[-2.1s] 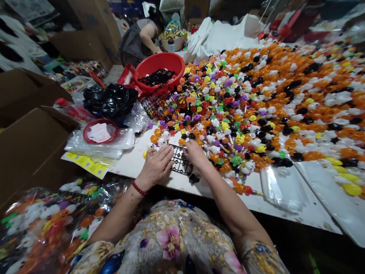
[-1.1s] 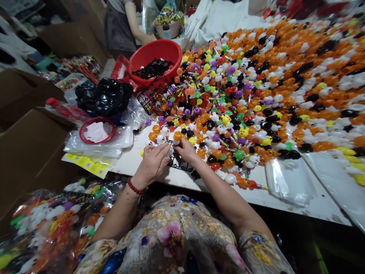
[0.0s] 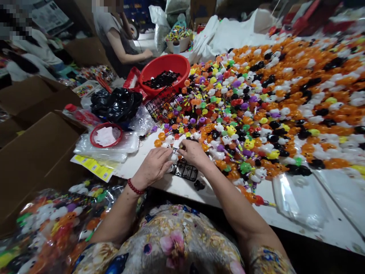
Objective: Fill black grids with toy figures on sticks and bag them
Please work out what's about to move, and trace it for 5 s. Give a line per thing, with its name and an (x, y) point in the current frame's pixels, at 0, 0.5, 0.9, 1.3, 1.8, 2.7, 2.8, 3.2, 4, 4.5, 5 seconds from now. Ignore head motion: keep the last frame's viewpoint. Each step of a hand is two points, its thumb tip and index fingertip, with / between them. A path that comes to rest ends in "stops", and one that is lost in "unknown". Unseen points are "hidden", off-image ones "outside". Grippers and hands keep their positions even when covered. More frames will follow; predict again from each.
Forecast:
orange pumpkin toy on stick: hidden hidden hidden hidden (188, 140) (189, 145) (188, 144) (178, 148) hidden hidden hidden
left hand: (170, 162)/(176, 151) (174, 163)/(179, 147) (174, 161)/(178, 150) (175, 162)/(178, 151) (175, 162)/(177, 150) (175, 162)/(178, 150) (175, 162)/(177, 150) (174, 162)/(178, 149) (179, 160)/(183, 147) (181, 161)/(183, 148) (183, 163)/(184, 150)
right hand: (179, 150)/(179, 150) (174, 148)/(172, 156) (203, 154)/(197, 155) (206, 151)/(205, 153) (186, 152)/(186, 153) (180, 153)/(181, 151) (177, 154)/(178, 151) (176, 156)/(173, 153) (201, 144)/(198, 143) (205, 141)/(203, 136) (243, 143)/(242, 147)

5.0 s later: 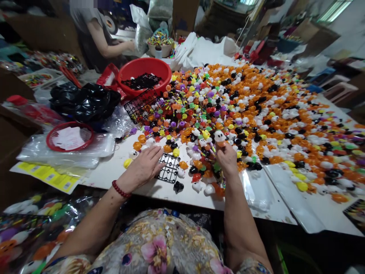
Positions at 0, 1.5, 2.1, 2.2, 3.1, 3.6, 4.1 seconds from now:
white ghost toy with orange collar on stick: (220, 138) (159, 140) (153, 141) (153, 141) hidden hidden hidden
left hand: (163, 164)/(165, 151) (157, 157)/(161, 152) (157, 156)/(161, 149) (157, 156)/(161, 149) (157, 154)/(162, 148) (176, 192)/(182, 182) (163, 184)/(166, 177)
right hand: (216, 145)/(215, 148) (165, 146)/(162, 144) unknown

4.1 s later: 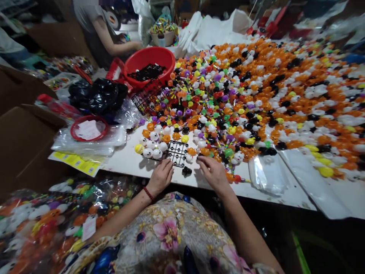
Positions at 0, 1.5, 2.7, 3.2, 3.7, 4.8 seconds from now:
black plastic grid: (175, 153) (175, 153) (175, 153) (175, 153) (175, 153) (174, 142)
white ghost toy on stick: hidden hidden (211, 158) (217, 149) hidden (173, 147)
left hand: (171, 168)/(174, 163) (192, 158)/(198, 149) (193, 150)/(193, 147) unknown
right hand: (199, 160)/(195, 158) (219, 140)/(217, 134) (202, 170)/(202, 167) (209, 161)/(208, 160) unknown

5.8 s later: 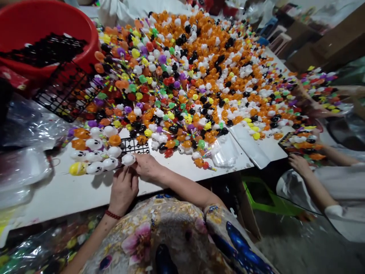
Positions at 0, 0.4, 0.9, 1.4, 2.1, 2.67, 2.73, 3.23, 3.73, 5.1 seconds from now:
orange toy with red collar on stick: (201, 163) (201, 163) (201, 163) (197, 162) (192, 161) (130, 156) (130, 156) hidden hidden hidden
left hand: (135, 175)/(135, 164) (135, 174)/(135, 164) (134, 174)/(136, 163) (132, 182)/(138, 172) (131, 164)/(134, 154) (129, 168)/(132, 159) (128, 167)/(131, 159) (129, 164)/(132, 157) (129, 163)/(131, 158) (129, 164)/(130, 145)
right hand: (129, 164)/(128, 163) (130, 164)/(126, 166) (130, 164)/(126, 167) (197, 147)/(194, 140) (202, 168)/(198, 166) (131, 152)/(126, 153) (127, 153)/(122, 155) (168, 139)/(165, 138) (190, 131)/(190, 130) unknown

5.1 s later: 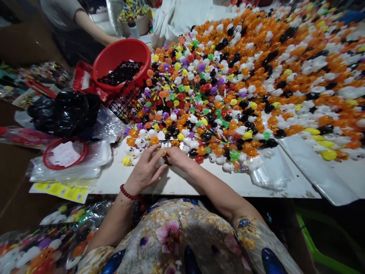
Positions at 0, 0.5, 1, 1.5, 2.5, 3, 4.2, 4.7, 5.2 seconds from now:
black plastic grid: (165, 150) (170, 153) (171, 153) (169, 153) (170, 158) (169, 155) (168, 158) stops
toy with orange collar on stick: hidden hidden (212, 136) (173, 140) (165, 144) hidden hidden hidden hidden
black toy on stick: hidden hidden hidden hidden hidden (211, 124) (165, 140) (166, 143) hidden
left hand: (163, 164)/(167, 148) (167, 163)/(170, 149) (164, 155)/(169, 148) (157, 154)/(163, 141) (163, 154)/(167, 143) (164, 151)/(167, 144) (161, 149)/(165, 143) (162, 150)/(164, 143) (165, 150)/(169, 141)

